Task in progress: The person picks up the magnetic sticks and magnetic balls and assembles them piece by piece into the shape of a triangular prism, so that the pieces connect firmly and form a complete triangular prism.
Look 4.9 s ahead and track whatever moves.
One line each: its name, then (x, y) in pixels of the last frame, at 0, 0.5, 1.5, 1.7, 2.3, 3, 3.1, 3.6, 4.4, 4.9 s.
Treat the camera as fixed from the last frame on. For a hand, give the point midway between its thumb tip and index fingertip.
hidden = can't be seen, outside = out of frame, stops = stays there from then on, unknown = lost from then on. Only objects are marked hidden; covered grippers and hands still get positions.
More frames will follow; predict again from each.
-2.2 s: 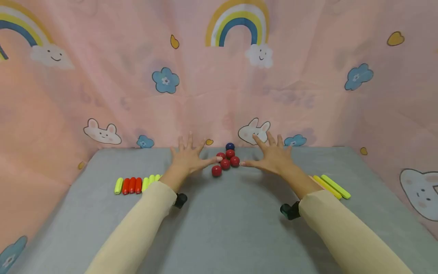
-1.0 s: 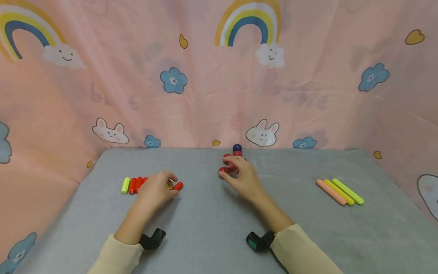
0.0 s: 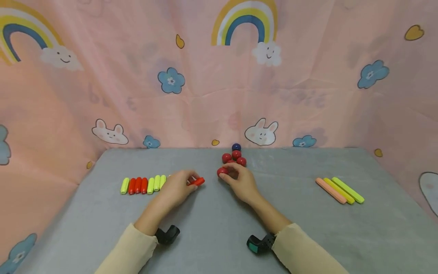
short red magnetic stick: (197, 183) (225, 175) (247, 168) (247, 168) (247, 168) (246, 169) (246, 169) (249, 173) (255, 179) (260, 178)
red magnetic ball: (222, 173) (237, 171) (261, 172) (261, 172) (262, 172) (261, 173) (261, 174) (263, 177) (264, 190) (267, 189)
red magnetic ball: (231, 162) (231, 162) (232, 164) (232, 166) (232, 166) (234, 165) (234, 165) (238, 167) (245, 167) (252, 164)
left hand: (205, 183) (232, 176) (240, 164) (241, 167) (241, 167) (243, 165) (243, 166) (245, 168) (242, 169) (181, 175)
right hand: (227, 171) (242, 169) (257, 169) (258, 168) (257, 169) (256, 170) (256, 170) (254, 171) (253, 168) (260, 162)

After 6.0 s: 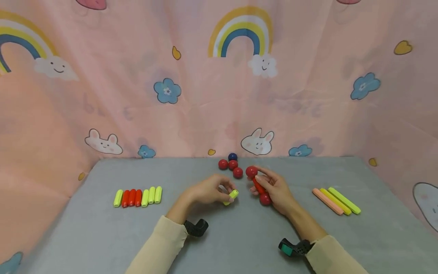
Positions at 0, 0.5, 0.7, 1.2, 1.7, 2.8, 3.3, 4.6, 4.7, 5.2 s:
short red magnetic stick: (259, 186) (258, 187) (256, 188) (256, 188) (255, 188) (260, 190) (263, 190) (267, 184) stops
red magnetic ball: (251, 172) (250, 173) (248, 175) (247, 175) (247, 176) (251, 178) (255, 174) (263, 168) (263, 168) (267, 167)
red magnetic ball: (237, 173) (237, 173) (237, 173) (237, 173) (237, 173) (237, 173) (238, 173) (239, 183) (240, 184) (239, 176)
short yellow-green magnetic stick: (231, 197) (238, 192) (238, 188) (239, 188) (240, 189) (245, 191) (247, 186) (252, 177) (252, 176) (253, 171)
left hand: (239, 195) (246, 188) (247, 184) (248, 185) (248, 186) (252, 187) (243, 170) (247, 183) (248, 184) (248, 175)
right hand: (261, 171) (258, 172) (258, 174) (257, 174) (256, 177) (257, 179) (262, 175) (271, 169) stops

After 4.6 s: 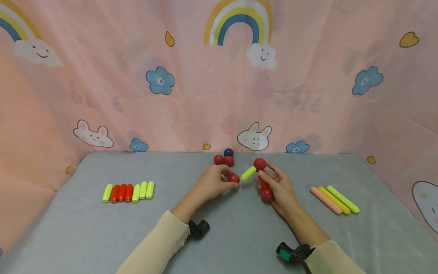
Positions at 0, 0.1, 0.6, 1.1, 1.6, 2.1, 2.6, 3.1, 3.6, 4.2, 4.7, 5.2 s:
short red magnetic stick: (264, 181) (263, 181) (264, 181) (258, 181) (258, 190) (247, 204) stops
red magnetic ball: (267, 195) (267, 195) (266, 194) (252, 194) (248, 203) (233, 209) stops
red magnetic ball: (259, 164) (260, 164) (264, 163) (265, 166) (268, 177) (261, 199) (263, 202) stops
red magnetic ball: (234, 180) (235, 180) (235, 172) (233, 164) (238, 170) (241, 175) (243, 175) stops
short yellow-green magnetic stick: (248, 174) (248, 173) (249, 168) (249, 165) (253, 174) (251, 187) (253, 189) stops
short yellow-green magnetic stick: (150, 190) (150, 190) (150, 190) (150, 190) (150, 190) (150, 190) (150, 190) (150, 190) (150, 190) (157, 188) (188, 186) (232, 185)
left hand: (243, 180) (244, 180) (244, 172) (242, 163) (247, 169) (248, 173) (239, 174) (169, 172) (161, 181) (167, 187) (198, 184) (240, 182)
right hand: (268, 165) (268, 165) (268, 164) (268, 161) (265, 173) (251, 175) stops

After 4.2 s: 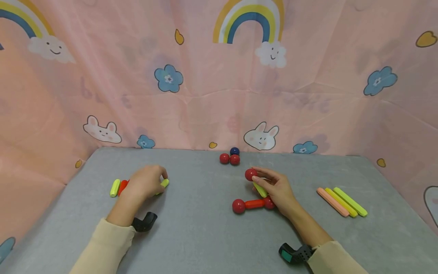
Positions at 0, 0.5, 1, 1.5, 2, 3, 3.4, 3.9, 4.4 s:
short red magnetic stick: (255, 204) (254, 204) (254, 204) (255, 205) (255, 205) (248, 203) (241, 201) (240, 201) (236, 197)
red magnetic ball: (238, 206) (239, 206) (239, 206) (239, 208) (239, 209) (232, 204) (226, 202) (223, 203) (220, 195)
red magnetic ball: (270, 203) (270, 203) (269, 203) (269, 203) (269, 203) (263, 204) (257, 203) (255, 199) (251, 197)
red magnetic ball: (250, 174) (250, 174) (250, 174) (250, 175) (250, 175) (246, 174) (239, 177) (236, 178) (234, 175)
short yellow-green magnetic stick: (260, 189) (260, 189) (260, 189) (260, 189) (260, 189) (254, 189) (247, 188) (245, 189) (242, 185)
short yellow-green magnetic stick: (164, 185) (194, 184) (238, 184) (242, 191) (243, 191) (239, 188) (233, 189) (230, 189) (228, 185)
left hand: (173, 184) (204, 182) (245, 181) (250, 188) (252, 191) (246, 187) (240, 187) (241, 191) (236, 188)
right hand: (258, 173) (258, 173) (258, 173) (258, 173) (258, 173) (256, 176) (251, 182) (247, 190) (246, 189)

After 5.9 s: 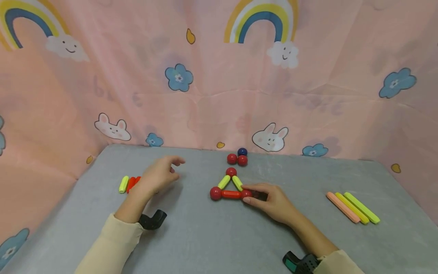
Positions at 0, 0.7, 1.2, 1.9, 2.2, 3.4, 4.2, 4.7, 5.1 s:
short yellow-green magnetic stick: hidden (158, 183) (168, 172) (231, 162) (231, 163) (232, 163) stops
short yellow-green magnetic stick: (150, 188) (150, 188) (150, 188) (150, 188) (150, 188) (150, 188) (150, 188) (157, 186) (190, 180)
left hand: (190, 169) (169, 181) (178, 172) (239, 161) (239, 164) (222, 162) (156, 186) (166, 185) (198, 181)

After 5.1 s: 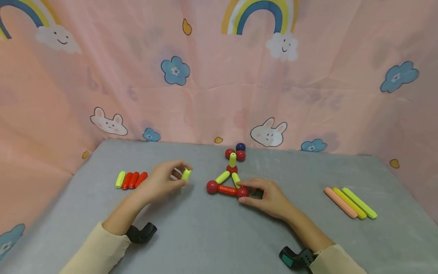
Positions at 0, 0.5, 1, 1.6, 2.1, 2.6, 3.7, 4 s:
short red magnetic stick: (228, 190) (227, 191) (227, 191) (218, 189) (222, 193) (223, 191) (221, 192) (221, 187)
red magnetic ball: (212, 186) (212, 188) (213, 188) (211, 178) (215, 180) (219, 178) (221, 179) (223, 175)
red magnetic ball: (243, 193) (242, 195) (242, 195) (228, 202) (230, 206) (228, 207) (219, 208) (218, 202)
red magnetic ball: (232, 169) (232, 169) (234, 170) (238, 177) (244, 181) (247, 185) (248, 194) (248, 191)
short yellow-green magnetic stick: (237, 180) (236, 181) (237, 181) (234, 187) (237, 192) (238, 195) (233, 200) (233, 197)
short yellow-green magnetic stick: (222, 177) (222, 178) (224, 178) (224, 178) (229, 181) (233, 182) stops
short yellow-green magnetic stick: (233, 160) (233, 160) (234, 161) (240, 167) (246, 171) (249, 176) (249, 185) (250, 184)
short yellow-green magnetic stick: (185, 177) (209, 175) (212, 176) (210, 169) (215, 171) (218, 169) (222, 169) (225, 166)
left hand: (196, 177) (218, 174) (224, 178) (218, 173) (222, 176) (227, 174) (148, 182) unknown
right hand: (244, 192) (243, 193) (244, 195) (241, 198) (250, 179) (252, 182) (248, 193) (248, 192)

